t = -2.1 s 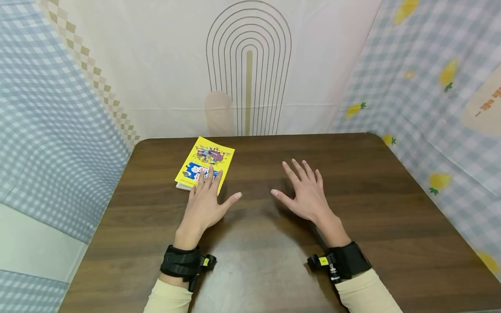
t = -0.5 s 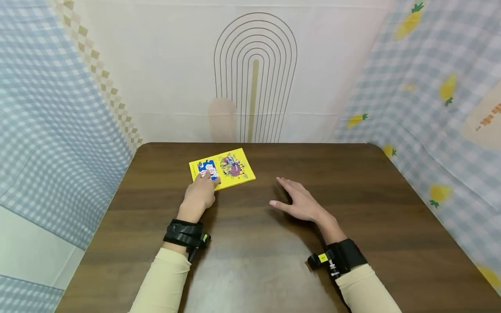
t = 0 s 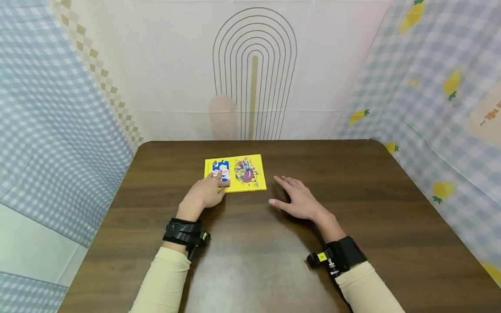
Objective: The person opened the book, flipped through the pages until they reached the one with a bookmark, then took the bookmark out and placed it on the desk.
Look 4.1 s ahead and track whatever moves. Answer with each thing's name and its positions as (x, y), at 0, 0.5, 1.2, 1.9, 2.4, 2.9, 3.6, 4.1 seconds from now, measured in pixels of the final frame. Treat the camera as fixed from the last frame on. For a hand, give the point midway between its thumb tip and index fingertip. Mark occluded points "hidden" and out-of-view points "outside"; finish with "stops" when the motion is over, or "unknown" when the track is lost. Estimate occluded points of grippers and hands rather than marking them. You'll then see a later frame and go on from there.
yellow paperback book: (235, 174) (241, 179) (241, 180) (246, 182) (246, 184) (247, 186) (250, 191) (253, 190)
left hand: (229, 186) (235, 188) (240, 188) (247, 188) (247, 191) (247, 194) (246, 197) (248, 193)
right hand: (275, 189) (272, 181) (268, 187) (266, 199) (265, 205) (264, 195) stops

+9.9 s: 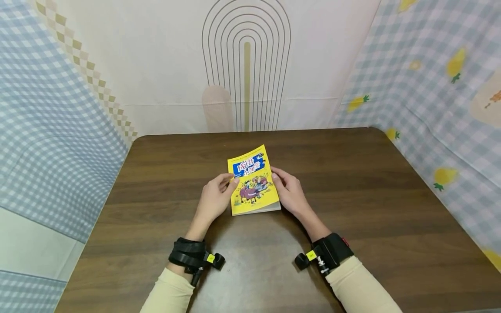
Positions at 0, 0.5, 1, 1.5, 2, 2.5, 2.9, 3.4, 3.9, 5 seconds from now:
left hand: (239, 177) (242, 175) (245, 176) (247, 178) (250, 181) (249, 182) (244, 178) (235, 171) (227, 171) (229, 172)
right hand: (272, 170) (267, 169) (264, 170) (255, 176) (251, 182) (249, 184) (249, 186) (253, 183) (259, 180) (276, 176)

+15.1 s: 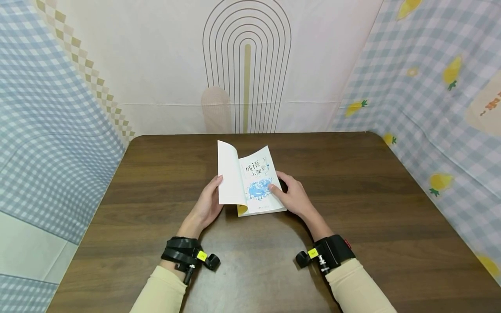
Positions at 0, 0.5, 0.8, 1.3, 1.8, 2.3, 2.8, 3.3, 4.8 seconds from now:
right hand: (273, 178) (273, 179) (272, 177) (261, 177) (244, 187) (241, 191) stops

